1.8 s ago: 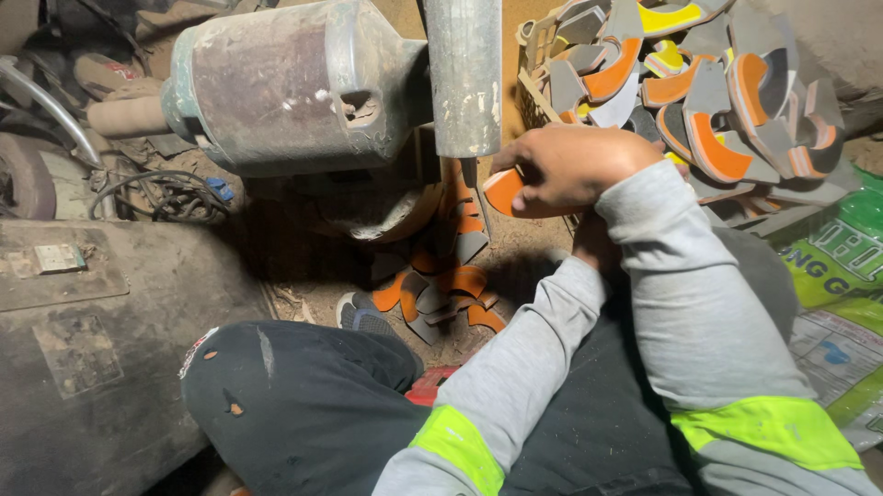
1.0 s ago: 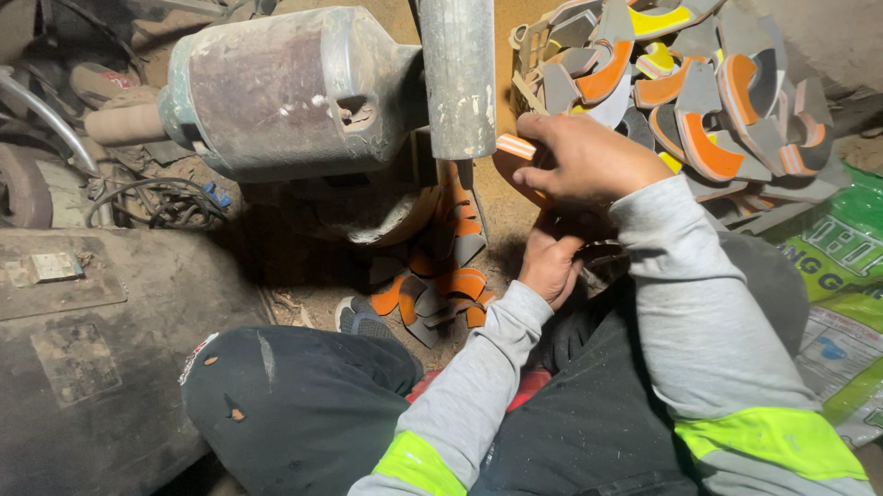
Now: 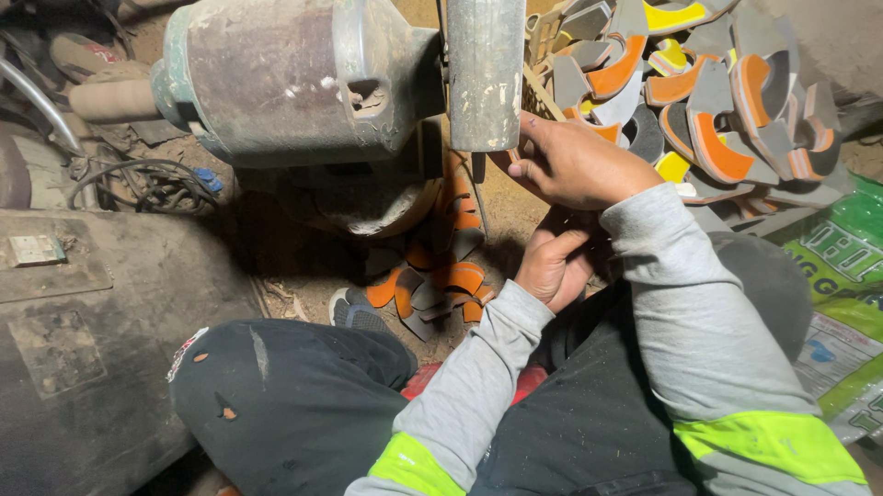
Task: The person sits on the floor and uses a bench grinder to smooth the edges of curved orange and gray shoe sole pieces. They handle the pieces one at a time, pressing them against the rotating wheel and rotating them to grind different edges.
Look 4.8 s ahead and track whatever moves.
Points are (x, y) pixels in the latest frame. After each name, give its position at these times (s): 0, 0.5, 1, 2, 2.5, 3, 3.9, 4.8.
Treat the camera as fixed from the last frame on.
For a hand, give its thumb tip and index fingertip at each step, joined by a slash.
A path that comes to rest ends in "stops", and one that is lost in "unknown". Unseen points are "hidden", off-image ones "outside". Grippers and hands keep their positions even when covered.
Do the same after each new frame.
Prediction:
curved orange and gray sole piece: (513, 165) (528, 198) (510, 188) (512, 163) (543, 241) (503, 223) (536, 232) (538, 197)
left hand: (586, 229)/(595, 195) (561, 231)/(576, 213) (528, 220)/(533, 203) (514, 189)/(511, 161) (600, 270)/(589, 253) (495, 263)/(496, 253) (551, 267)/(550, 238) (558, 196)/(567, 203)
right hand: (514, 168)/(508, 130) (504, 158)/(501, 107) (498, 130)/(509, 99) (505, 84)/(522, 74) (527, 203)/(514, 188) (553, 207)/(546, 188) (538, 159)/(539, 173) (507, 110)/(511, 122)

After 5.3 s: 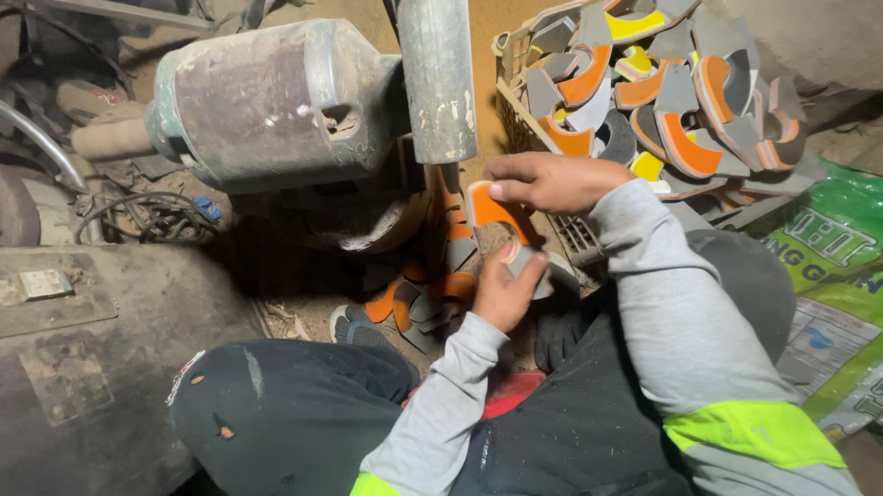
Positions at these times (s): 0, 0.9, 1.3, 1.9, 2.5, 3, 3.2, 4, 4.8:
curved orange and gray sole piece: (513, 227) (474, 187) (473, 181) (472, 177) (466, 186) (458, 196) (454, 202) (472, 197) (467, 189)
left hand: (545, 252)/(543, 253) (474, 228)/(468, 223) (473, 220)/(468, 216) (474, 216)/(467, 212) (463, 227)/(453, 223) (428, 248)/(430, 240) (424, 244)/(422, 246) (437, 252)/(436, 231) (448, 234)/(441, 226)
right hand: (492, 190)/(488, 170) (486, 176)/(490, 123) (485, 166)/(492, 108) (486, 161)/(493, 101) (479, 168)/(489, 113) (474, 180)/(486, 136) (471, 187)/(486, 149) (492, 183)/(502, 147) (482, 171)/(496, 121)

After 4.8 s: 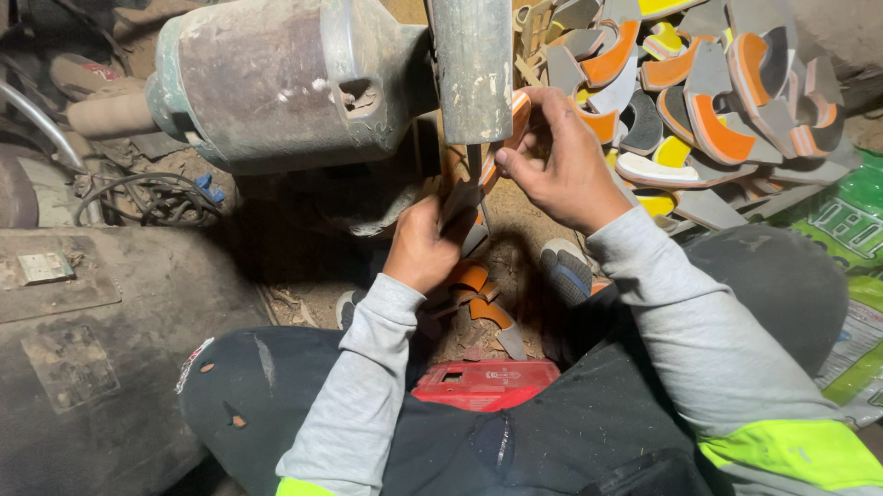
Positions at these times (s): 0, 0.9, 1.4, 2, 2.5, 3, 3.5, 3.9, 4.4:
curved orange and gray sole piece: (483, 174) (468, 204) (484, 184) (481, 175) (469, 227) (489, 181) (461, 205) (448, 209) (493, 191)
left hand: (461, 220)/(454, 212) (438, 236)/(437, 235) (450, 250)/(441, 209) (458, 225)/(461, 207) (439, 248)/(434, 244) (449, 194)/(451, 181) (427, 205)/(425, 200) (424, 228)/(415, 213) (445, 204)/(455, 190)
right hand: (500, 154)/(517, 100) (482, 189)/(504, 159) (511, 178)/(520, 128) (497, 154)/(514, 101) (506, 203)/(527, 177) (532, 131)/(533, 117) (506, 165)/(508, 157) (505, 205)/(503, 187) (522, 129)/(534, 150)

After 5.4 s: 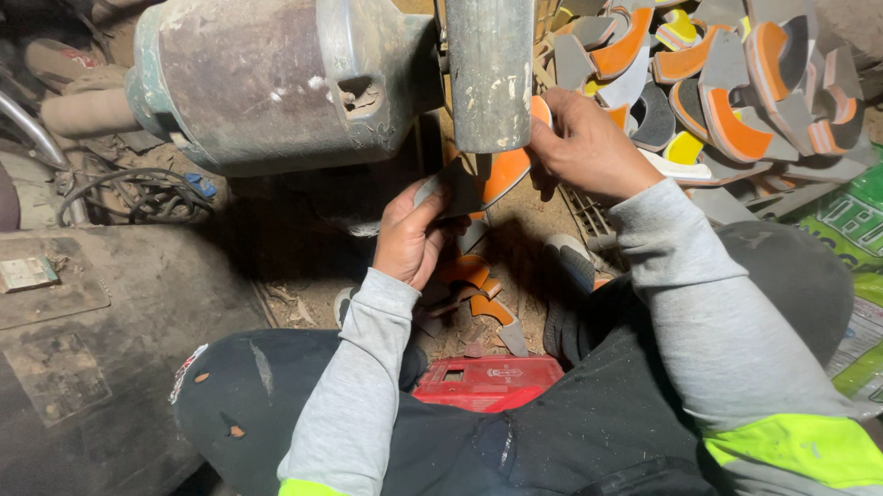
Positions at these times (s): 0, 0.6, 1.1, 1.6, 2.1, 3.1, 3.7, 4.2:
curved orange and gray sole piece: (493, 179) (459, 212) (482, 198) (495, 177) (464, 200) (497, 180) (485, 181) (464, 204)
left hand: (439, 192)/(451, 181) (406, 200)/(416, 199) (434, 200)/(438, 186) (445, 195)/(462, 185) (418, 201)/(431, 192) (449, 196)/(470, 188) (435, 196)/(452, 186) (420, 204)/(436, 198)
right hand: (519, 115)/(524, 129) (502, 179)/(510, 188) (528, 160)/(530, 164) (534, 115)/(540, 137) (504, 153)/(503, 156) (540, 121)/(558, 138) (524, 124)/(535, 141) (506, 161)/(512, 168)

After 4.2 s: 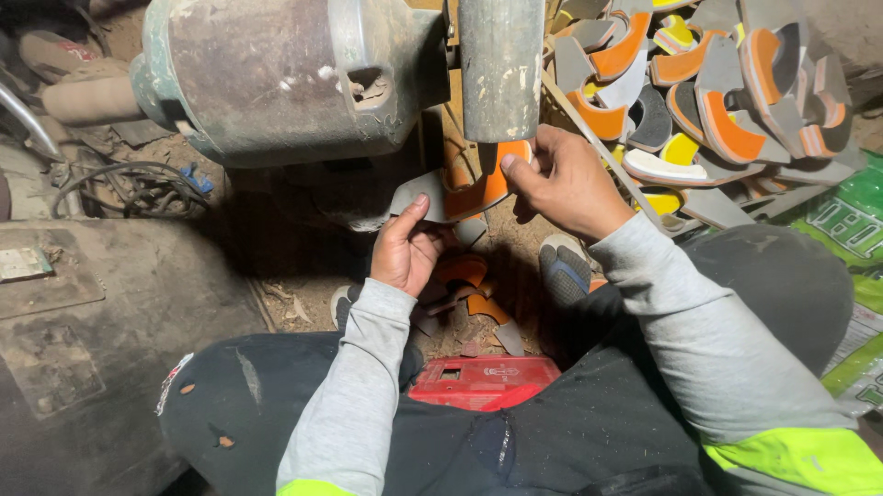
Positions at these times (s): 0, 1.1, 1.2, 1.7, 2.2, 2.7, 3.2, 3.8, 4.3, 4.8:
curved orange and gray sole piece: (464, 201) (497, 175) (497, 175) (465, 198) (451, 218) (486, 195) (485, 179) (452, 209) (493, 187) (499, 173)
left hand: (420, 201)/(436, 196) (450, 193)/(472, 185) (449, 192)/(471, 183) (421, 200)/(438, 194) (411, 211)/(417, 199) (442, 204)/(446, 188) (441, 190)/(457, 177) (416, 225)/(420, 201) (443, 197)/(459, 191) (461, 195)/(484, 188)
right hand: (507, 158)/(513, 166) (539, 106)/(552, 124) (538, 107)/(551, 123) (509, 153)/(509, 146) (510, 207)/(516, 207) (539, 151)/(548, 156) (534, 123)/(541, 123) (508, 215)/(512, 199) (544, 135)/(553, 151) (545, 102)/(552, 125)

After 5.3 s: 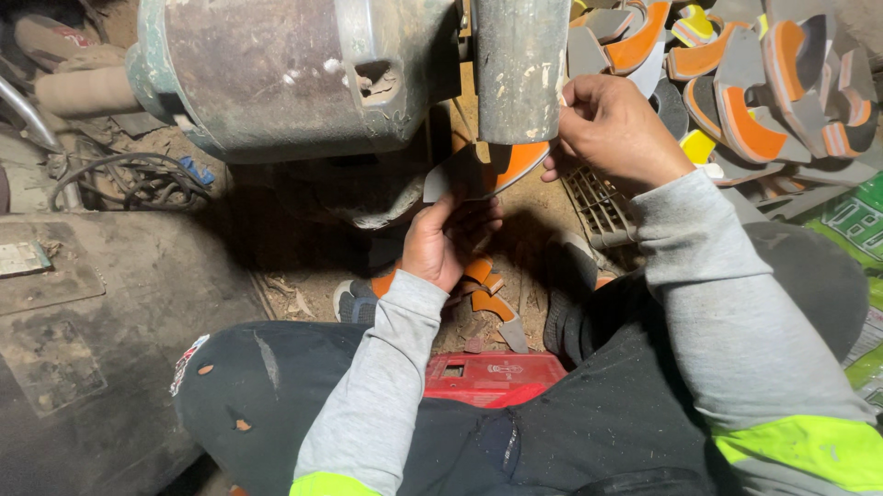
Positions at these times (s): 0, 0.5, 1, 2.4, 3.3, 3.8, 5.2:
curved orange and gray sole piece: (502, 168) (473, 192) (455, 214) (485, 180) (456, 211) (470, 196) (455, 216)
left hand: (451, 191)/(479, 191) (428, 200)/(444, 201) (417, 214)/(418, 194) (444, 189)/(459, 181) (422, 209)/(427, 188) (432, 196)/(447, 197) (419, 209)/(433, 208)
right hand: (548, 109)/(550, 128) (522, 147)/(517, 149) (517, 221)/(511, 211) (532, 122)/(530, 123) (520, 211)/(520, 205) (527, 164)/(537, 169) (515, 201)/(527, 199)

